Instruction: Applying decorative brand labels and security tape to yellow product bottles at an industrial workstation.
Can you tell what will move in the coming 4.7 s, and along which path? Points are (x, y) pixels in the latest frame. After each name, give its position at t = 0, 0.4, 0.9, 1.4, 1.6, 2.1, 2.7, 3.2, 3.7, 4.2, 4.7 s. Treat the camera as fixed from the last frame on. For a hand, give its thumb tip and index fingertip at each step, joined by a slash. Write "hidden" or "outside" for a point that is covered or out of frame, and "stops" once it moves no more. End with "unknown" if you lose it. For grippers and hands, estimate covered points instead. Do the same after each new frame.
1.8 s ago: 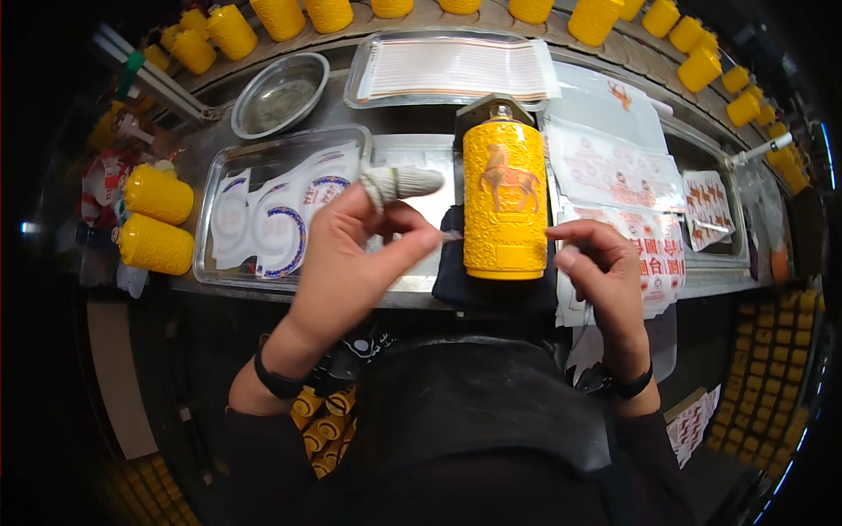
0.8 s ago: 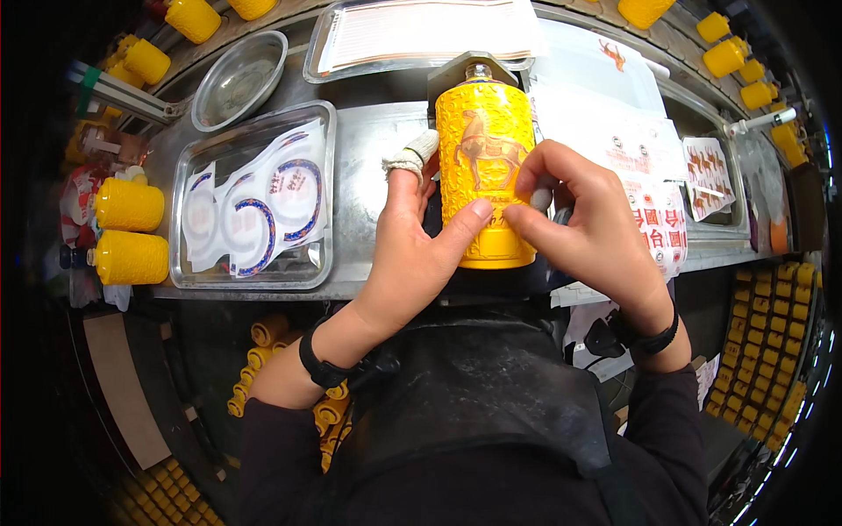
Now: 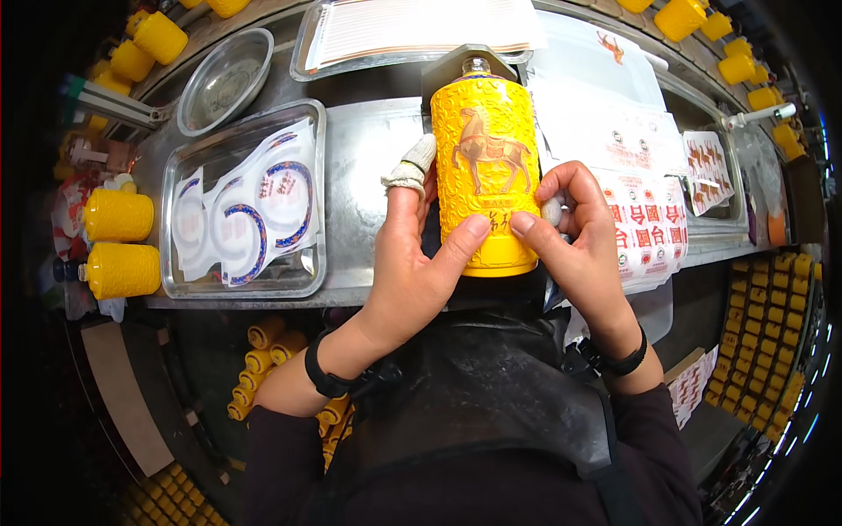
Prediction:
yellow bottle with horse design: (485, 174) (485, 173) (486, 173) (484, 172) (485, 173) (484, 170) (484, 171) (479, 167) (469, 164) (471, 169) (464, 153)
dark blue squeegee card: hidden hidden hidden hidden hidden hidden (537, 281) (541, 269) (544, 258) (547, 247) (510, 212)
small calligraphy decal: (499, 221) (500, 221) (500, 221) (496, 218) (496, 218) (494, 218) (494, 218) (487, 214) (478, 212) (469, 210) hidden
left hand: (485, 221)/(444, 149) (483, 220)/(440, 147) (473, 218)/(437, 144) (473, 221)/(439, 146) (477, 222)/(438, 145) (482, 199)/(445, 137) (486, 199)/(448, 141) (479, 196)/(447, 144) (464, 187)/(433, 137) (450, 201)/(422, 142) (451, 220)/(426, 154)
right hand: (517, 219)/(542, 200) (518, 216)/(544, 199) (527, 210)/(544, 196) (521, 213)/(544, 199) (516, 215)/(544, 200) (513, 211)/(545, 201) (507, 200)/(542, 200) (502, 206)/(531, 200) (490, 209)/(517, 195) (541, 176)/(542, 187) (499, 218)/(525, 178)

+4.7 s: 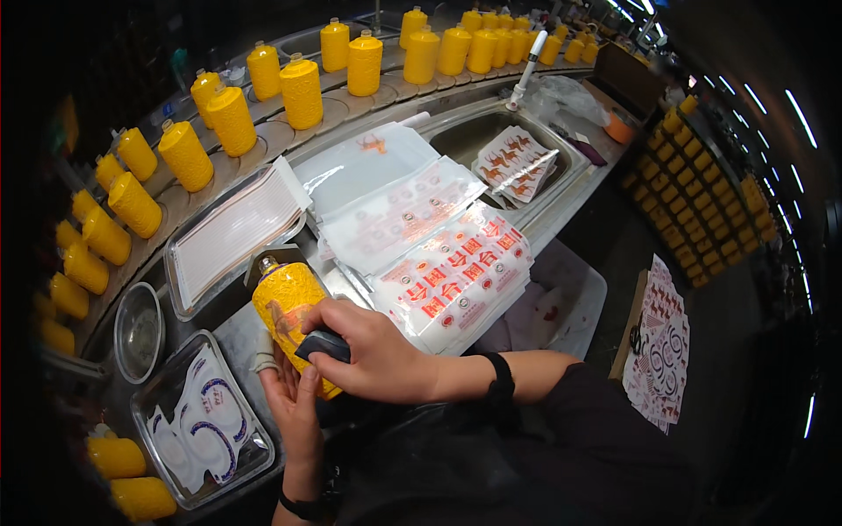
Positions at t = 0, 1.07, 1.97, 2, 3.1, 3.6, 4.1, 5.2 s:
yellow bottle with horse design: (297, 320) (311, 326) (305, 331) (306, 330) (306, 330) (311, 329) (314, 327) (308, 331)
dark blue squeegee card: (324, 346) (353, 320) (373, 331) (375, 322) (372, 330) (383, 321) (401, 315) (345, 227)
left hand: (309, 368)/(277, 334) (321, 361)/(279, 325) (333, 381)/(303, 346) (340, 382)/(315, 350) (339, 386)/(310, 351) (371, 379)/(290, 336) (356, 406)/(265, 350) (190, 267)/(186, 271)
right hand: (321, 353)/(318, 321) (355, 327)/(340, 312) (365, 311)/(366, 287) (368, 309)/(370, 285) (360, 316)/(356, 294) (371, 314)/(372, 290) (373, 279)/(373, 283) (318, 198)/(310, 191)

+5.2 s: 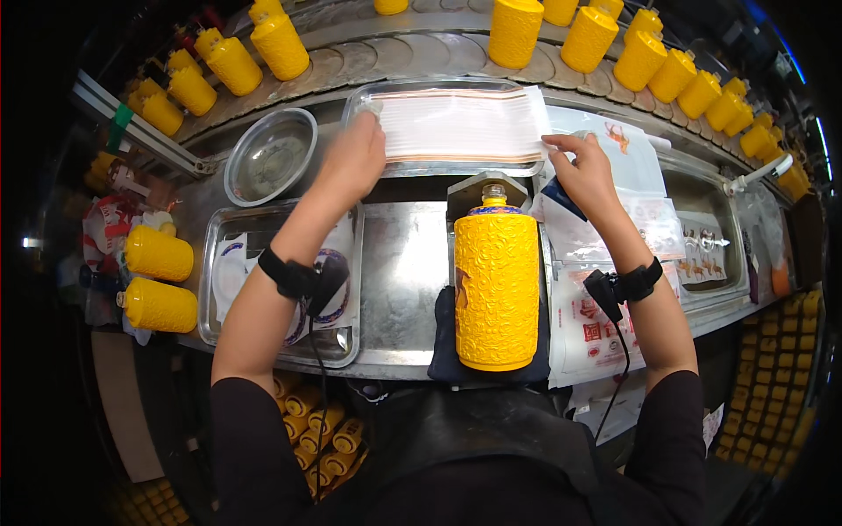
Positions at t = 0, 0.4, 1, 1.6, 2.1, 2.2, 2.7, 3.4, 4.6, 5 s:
dark blue squeegee card: (560, 197) (566, 180) (561, 148) (555, 120) (538, 104) (537, 105) (532, 98) (654, 254) (557, 394) (565, 394)
thin gold decal strip: hidden hidden hidden hidden hidden hidden (468, 92) (539, 181) (504, 350) (498, 347)
left hand: (380, 128)/(370, 127) (376, 101)/(380, 91) (389, 123)/(394, 111) (390, 128)/(390, 121) (395, 130)/(389, 125) (395, 130)/(389, 125) (390, 115)/(391, 108) (445, 186)/(461, 140) (465, 353)/(454, 308) (446, 344)/(432, 305)
right hand: (554, 153)/(548, 139) (558, 139)/(551, 119) (549, 115)/(545, 109) (541, 94)/(539, 83) (520, 84)/(527, 81) (520, 85)/(527, 82) (510, 73)/(514, 70) (635, 183)/(627, 186) (539, 350)/(543, 349) (547, 349)/(552, 350)

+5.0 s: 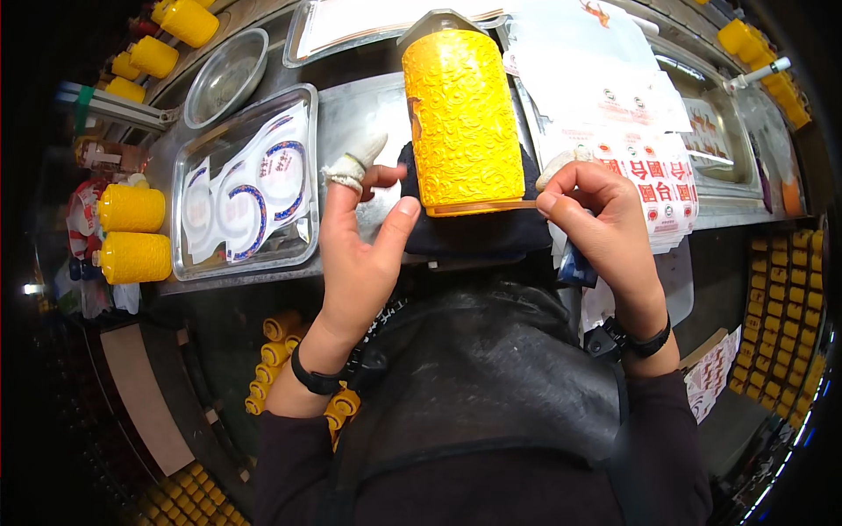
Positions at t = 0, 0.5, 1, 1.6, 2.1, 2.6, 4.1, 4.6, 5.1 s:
thin gold decal strip: (480, 206) (488, 208) (484, 210) (486, 209) (498, 207) (509, 205) (496, 208) (489, 209) (501, 207)
left hand: (412, 206)/(390, 161) (453, 210)/(410, 132) (416, 233)/(397, 178) (422, 255)/(425, 218) (482, 228)/(475, 225) (470, 221)/(458, 224) (460, 219)/(454, 203) (455, 217)/(440, 201) (476, 215)/(464, 210)
right hand: (543, 204)/(549, 206) (550, 203)/(553, 204) (546, 202)/(552, 205) (542, 200)/(547, 205) (531, 199)/(535, 204) (543, 205)/(546, 206) (540, 202)/(543, 203) (530, 204)/(537, 204) (525, 201)/(531, 202)

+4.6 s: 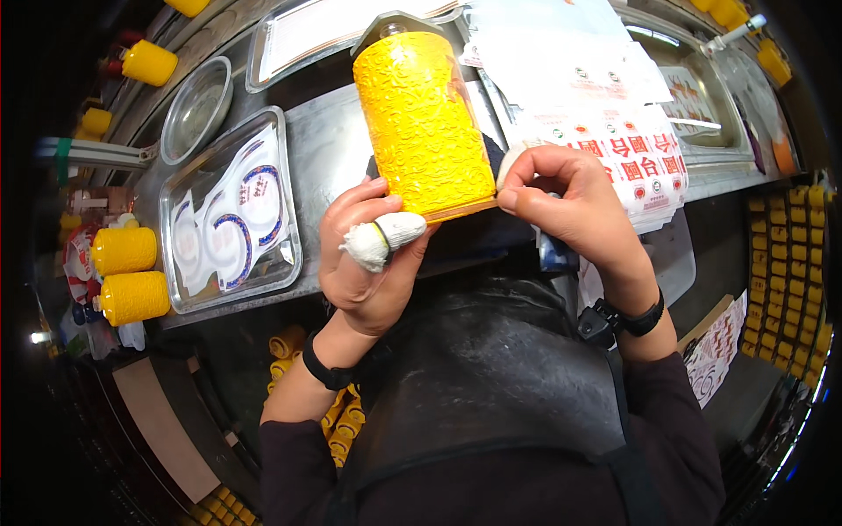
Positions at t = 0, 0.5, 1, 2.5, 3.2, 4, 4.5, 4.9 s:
dark blue squeegee card: (554, 251) (548, 253) (552, 254) (502, 250) (509, 256) (495, 253) stops
small calligraphy decal: hidden hidden (462, 155) (396, 171) stops
thin gold decal strip: (460, 210) (473, 206) (480, 204) (435, 219) (446, 215) (436, 216) (439, 215) (454, 210)
left hand: (428, 222)/(407, 209) (450, 217)/(432, 217) (443, 224)/(435, 218) (417, 234)/(372, 201) (415, 232)/(408, 216) (414, 234)/(412, 217) stops
right hand: (503, 199)/(511, 198) (498, 196)/(505, 196) (506, 197)/(509, 198) (461, 220)/(488, 176) (474, 212)/(489, 171) (461, 209)/(485, 167) stops

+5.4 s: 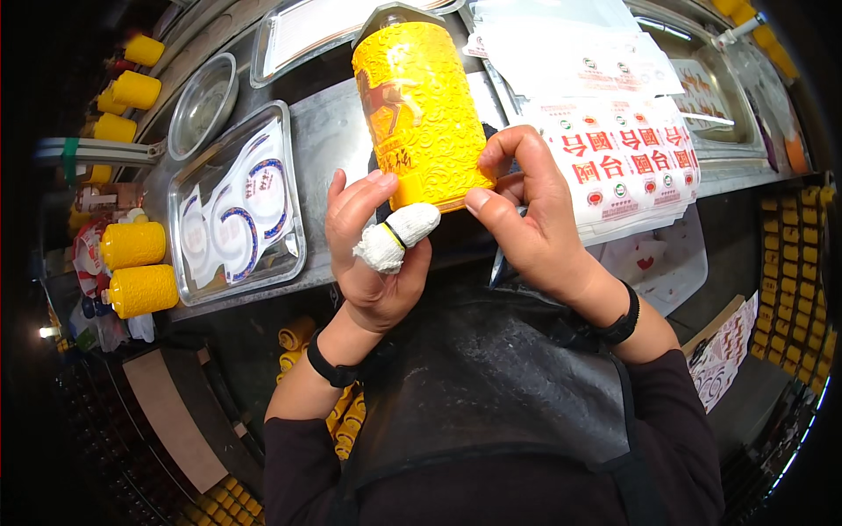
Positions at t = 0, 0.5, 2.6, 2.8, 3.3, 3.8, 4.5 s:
dark blue squeegee card: (501, 263) (508, 258) hidden (564, 273) (689, 237) (687, 215) (700, 136)
red brand label decal: hidden hidden hidden hidden (679, 161) (679, 153) (679, 112)
left hand: (420, 229)/(421, 212) (437, 227)/(442, 216) (443, 197)/(395, 126) (445, 199)/(390, 121) (432, 198)/(383, 128) (431, 196)/(380, 127) (434, 208)/(370, 137)
right hand: (465, 201)/(488, 157) (481, 193)/(493, 161) (438, 251)/(417, 237) (551, 197)/(547, 181) (690, 186)/(694, 185) (685, 165)/(686, 174) (689, 108)/(698, 112)

